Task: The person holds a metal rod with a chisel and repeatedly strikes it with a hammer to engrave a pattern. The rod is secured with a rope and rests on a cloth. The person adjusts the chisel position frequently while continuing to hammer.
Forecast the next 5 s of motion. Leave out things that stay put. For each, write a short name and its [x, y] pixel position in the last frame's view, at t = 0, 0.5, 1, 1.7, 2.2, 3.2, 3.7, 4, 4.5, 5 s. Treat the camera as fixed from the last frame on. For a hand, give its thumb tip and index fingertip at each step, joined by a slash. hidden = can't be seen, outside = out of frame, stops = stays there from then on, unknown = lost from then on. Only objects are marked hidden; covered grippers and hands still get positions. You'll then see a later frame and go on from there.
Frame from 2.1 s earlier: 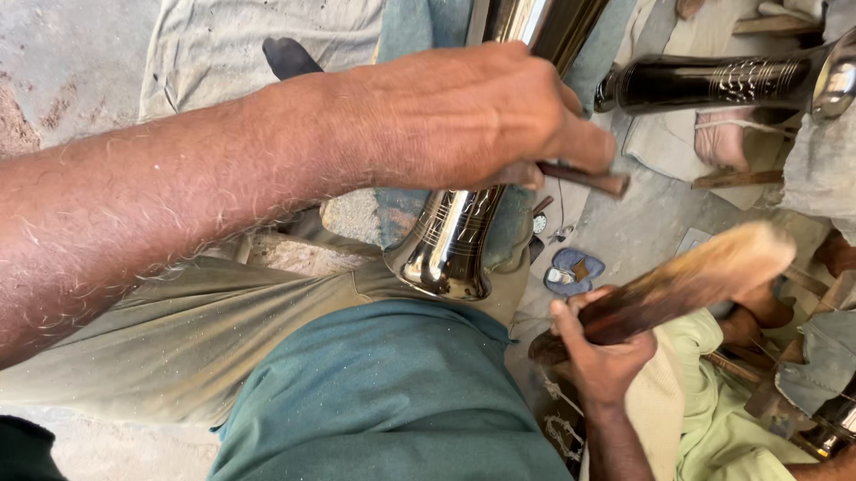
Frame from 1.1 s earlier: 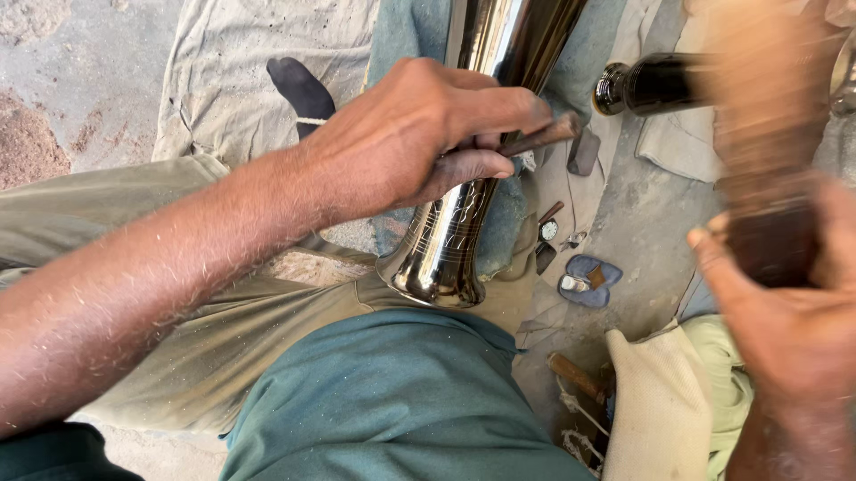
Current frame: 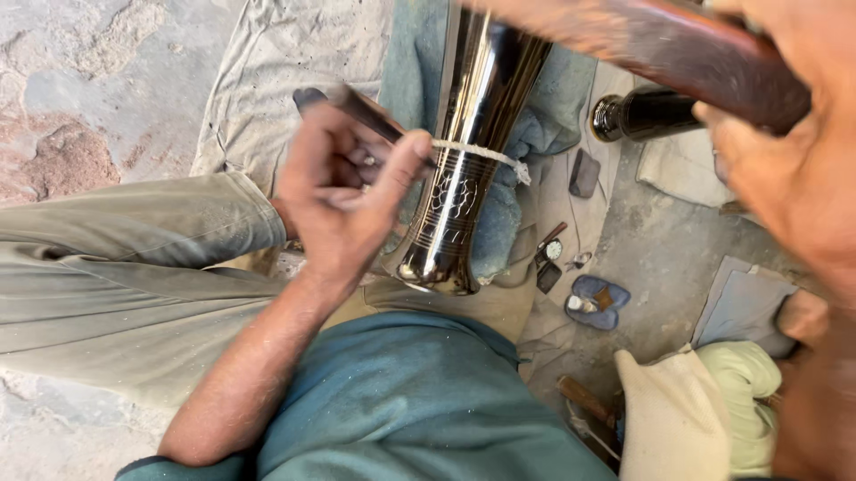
small metal chisel: [380, 123] [441, 143] [473, 124] [530, 165] [550, 192] [544, 203] [521, 149] [485, 130] [429, 145] [538, 158]
wooden mallet stick: [649, 43] [548, 231] [548, 231] [627, 240] [663, 280] [670, 272] [735, 171] [643, 113] [679, 184] [715, 255]
shiny engraved metal vase: [475, 140] [475, 140] [491, 153] [462, 219] stops
left hand: [412, 143]/[383, 127] [433, 165]/[443, 131] [453, 137]/[465, 108] [510, 193]/[534, 150] [515, 177]/[570, 162] [519, 217]/[554, 198] [505, 183]/[517, 138] [486, 169]/[491, 115] [458, 165]/[425, 149] [519, 185]/[548, 141]
right hand: [690, 134]/[732, 86] [521, 266]/[533, 247] [458, 255]/[434, 174] [556, 311]/[589, 254] [574, 297]/[597, 291] [595, 290]/[625, 294] [665, 218]/[682, 184] [654, 175]/[664, 115] [647, 157]/[654, 117] [669, 207]/[674, 186]

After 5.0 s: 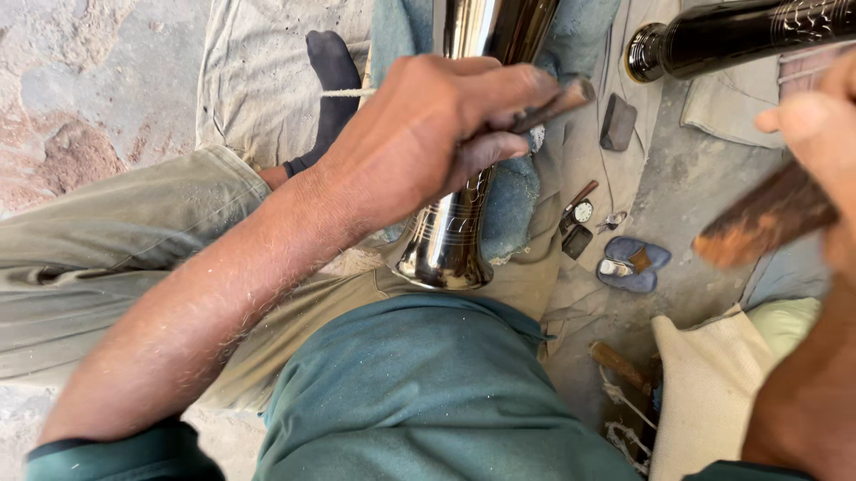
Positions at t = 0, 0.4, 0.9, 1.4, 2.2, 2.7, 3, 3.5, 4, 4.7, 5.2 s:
small metal chisel: [546, 112] [557, 126] [551, 156] [564, 183] [535, 121] [532, 132] [497, 112] [442, 101] [502, 117] [551, 150] [559, 201]
wooden mallet stick: [776, 214] [679, 171] [720, 218] [751, 298] [755, 272] [792, 202] [666, 73] [744, 82] [851, 94] [675, 171] [690, 280]
left hand: [525, 147]/[556, 90] [517, 150]/[558, 98] [517, 177]/[567, 128] [522, 191]/[587, 155] [516, 163]/[528, 105] [511, 167]/[552, 111] [491, 156]/[496, 95] [465, 137]/[437, 91] [502, 161]/[501, 97] [532, 163]/[578, 116] [528, 193]/[592, 177]
right hand: [718, 156]/[726, 129] [635, 244]/[660, 229] [629, 266]/[653, 267] [611, 296]/[637, 299] [676, 273]/[734, 239] [712, 214]/[739, 184] [703, 151]/[716, 91] unknown

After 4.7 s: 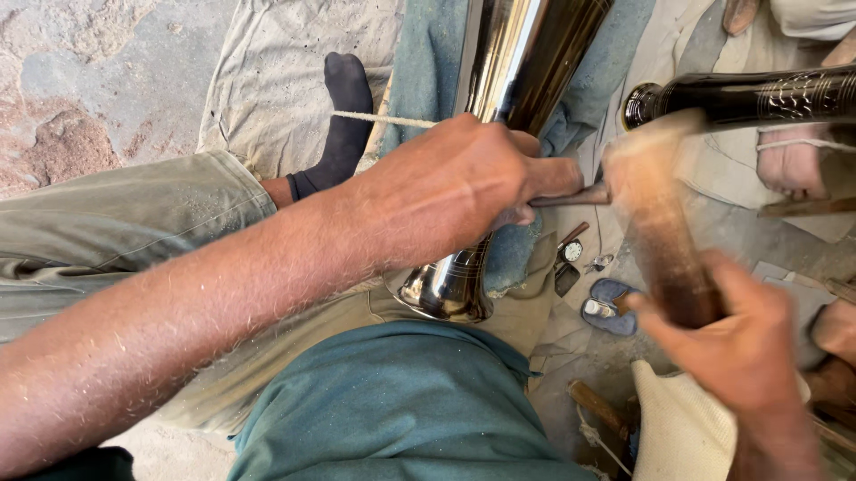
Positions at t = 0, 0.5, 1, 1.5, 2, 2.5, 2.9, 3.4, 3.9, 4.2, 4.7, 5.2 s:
small metal chisel: [562, 199] [564, 247] [593, 221] [554, 173] [563, 202] [546, 227] [524, 232] [506, 179] [502, 168] [532, 186] [547, 245] [548, 256]
wooden mallet stick: [669, 227] [678, 332] [735, 370] [778, 224] [679, 207] [800, 286] [772, 246] [786, 229] [776, 162] [754, 189] [612, 301] [620, 313]
left hand: [543, 209]/[589, 171] [535, 237]/[597, 228] [553, 240]/[611, 226] [530, 207]/[555, 146] [531, 220]/[586, 163] [512, 259]/[569, 210] [498, 258]/[553, 220] [506, 215]/[506, 164] [502, 213]/[498, 163] [511, 220]/[528, 174] [509, 249]/[550, 225] [527, 246]/[570, 244]
right hand: [648, 296]/[668, 284] [598, 340]/[624, 343] [606, 332]/[629, 336] [668, 277]/[709, 244] [665, 267]/[682, 244] [687, 295]/[711, 278] [710, 290]/[741, 275] [706, 254]/[753, 211] [685, 192]/[691, 178] [662, 248]/[674, 241] [582, 337]/[608, 332] [565, 330]/[587, 330]

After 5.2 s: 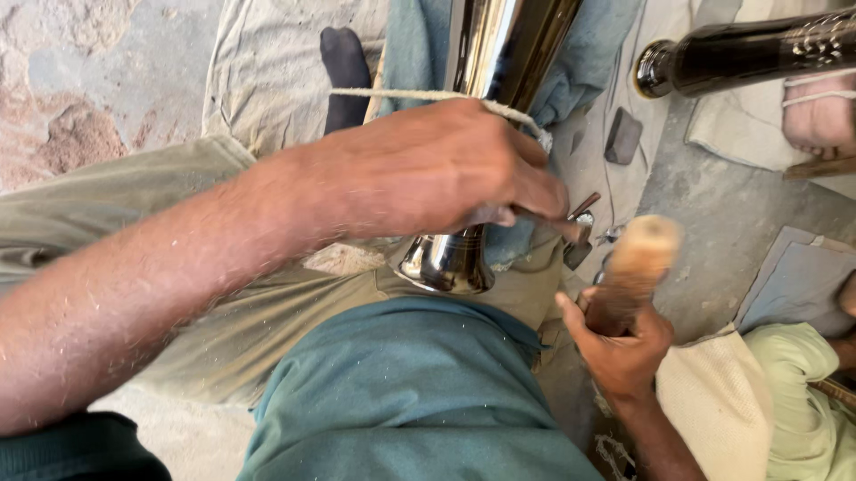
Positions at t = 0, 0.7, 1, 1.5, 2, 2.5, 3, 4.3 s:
small metal chisel: [546, 222] [507, 146] [451, 135] [439, 143] [493, 139] [533, 192] [497, 146] [445, 129]
wooden mallet stick: [629, 281] [663, 120] [771, 49] [676, 31] [671, 131] [667, 216] [771, 251] [788, 11]
left hand: [524, 212]/[568, 208] [495, 179]/[505, 120] [475, 171]/[454, 129] [465, 169]/[435, 151] [492, 179]/[488, 116] [507, 219]/[562, 170] [491, 193]/[512, 124] [482, 171]/[455, 148]
right hand: [573, 300]/[595, 298] [719, 184]/[737, 150] [711, 131]/[719, 98] [703, 120]/[713, 91] [671, 178]/[686, 158] [685, 266]/[706, 252] [694, 240]/[727, 235] [727, 93]/[754, 79]

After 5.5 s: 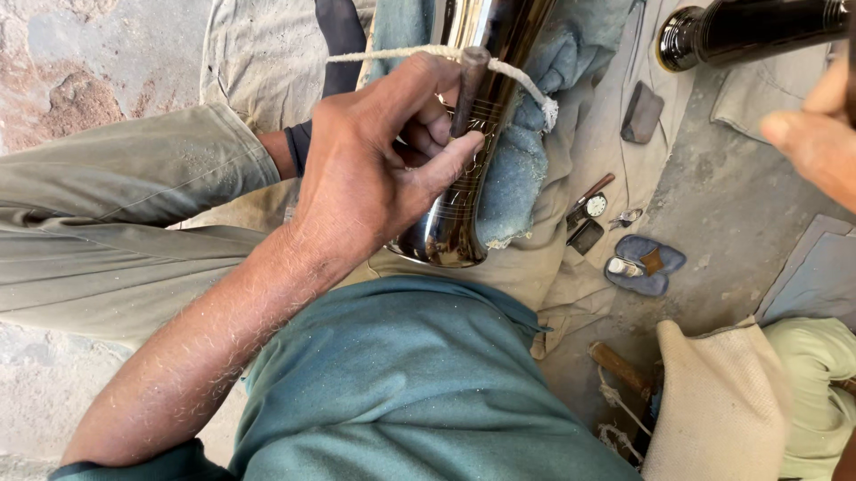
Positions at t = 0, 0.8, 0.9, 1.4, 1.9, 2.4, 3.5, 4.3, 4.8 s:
small metal chisel: [467, 96] [506, 115] [524, 117] [484, 108] [469, 111] [452, 117] [365, 83] [510, 102] [551, 170]
wooden mallet stick: hidden [710, 107] [764, 131] [751, 241] [707, 76] [749, 87] [545, 184] [545, 184] [652, 229]
left hand: [475, 142]/[464, 79] [495, 155]/[500, 104] [499, 161]/[513, 108] [494, 153]/[471, 118] [480, 153]/[467, 106] [473, 148]/[436, 142] [401, 107]/[384, 70] [490, 156]/[506, 97] [522, 135]/[560, 147]
right hand: [739, 148]/[765, 119] [699, 198]/[725, 161] [686, 229]/[708, 192] [704, 222]/[722, 229] [716, 161]/[732, 141] [678, 148]/[689, 97] [551, 230]/[574, 200] [520, 250]/[557, 187] [532, 276]/[582, 231]

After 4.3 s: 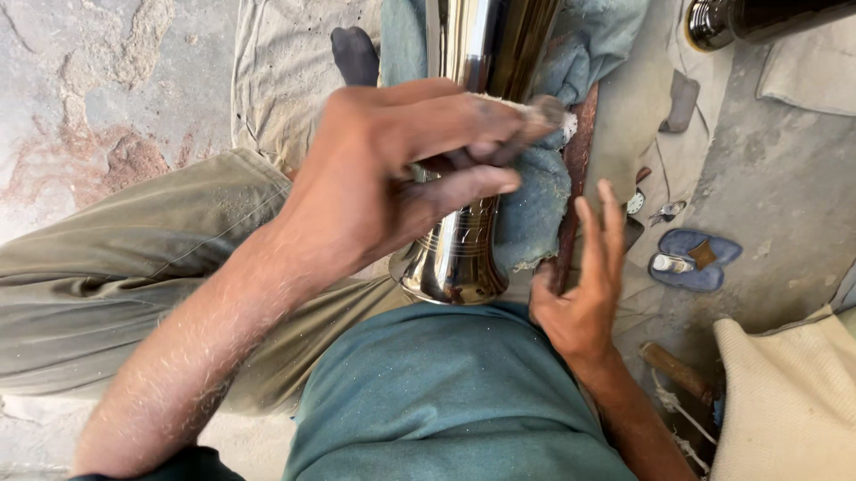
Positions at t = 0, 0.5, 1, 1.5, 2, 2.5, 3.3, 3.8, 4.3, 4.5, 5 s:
small metal chisel: [524, 134] [576, 187] [563, 229] [551, 187] [531, 142] [450, 125] [564, 146] [569, 182] [571, 215] [569, 220] [561, 211]
wooden mallet stick: [575, 187] [695, 233] [639, 279] [704, 296] [817, 166] [680, 29] [766, 229] [664, 224] [714, 283] [696, 288] [736, 299]
left hand: [509, 188]/[519, 129] [542, 156]/[584, 162] [554, 181]/[562, 201] [525, 194]/[581, 171] [509, 182]/[538, 124] [475, 158]/[443, 123] [533, 181]/[578, 122] [518, 151]/[586, 142] [565, 170]/[570, 192] [565, 174]/[566, 193] [529, 203]/[577, 189]
right hand: [553, 262]/[586, 198] [569, 287]/[618, 237] [562, 287]/[579, 295] [603, 270]/[628, 267] [723, 210]/[753, 212] [746, 115]/[746, 101] [658, 259]/[692, 221] [619, 285]/[643, 272] [595, 297]/[610, 300] [594, 297]/[612, 297] [621, 281]/[645, 291]

